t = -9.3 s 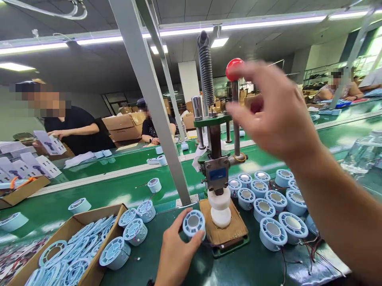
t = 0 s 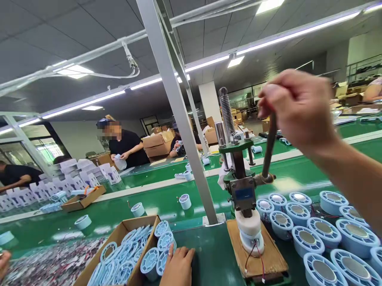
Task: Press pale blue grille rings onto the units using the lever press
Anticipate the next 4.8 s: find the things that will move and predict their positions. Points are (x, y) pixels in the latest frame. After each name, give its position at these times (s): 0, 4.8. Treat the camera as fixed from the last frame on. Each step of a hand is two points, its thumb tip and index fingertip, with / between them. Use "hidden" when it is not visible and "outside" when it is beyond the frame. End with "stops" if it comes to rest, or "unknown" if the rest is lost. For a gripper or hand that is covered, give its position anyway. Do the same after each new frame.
press lever with red knob: (272, 131) (257, 132)
right hand: (261, 94)/(255, 103) (259, 189)/(248, 156)

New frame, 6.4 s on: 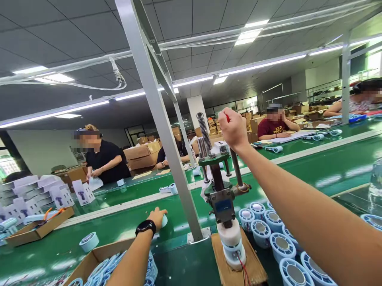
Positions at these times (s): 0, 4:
press lever with red knob: (233, 153) (236, 143)
left hand: (171, 217)/(169, 213) outside/(213, 280)
right hand: (221, 112)/(222, 123) outside/(215, 263)

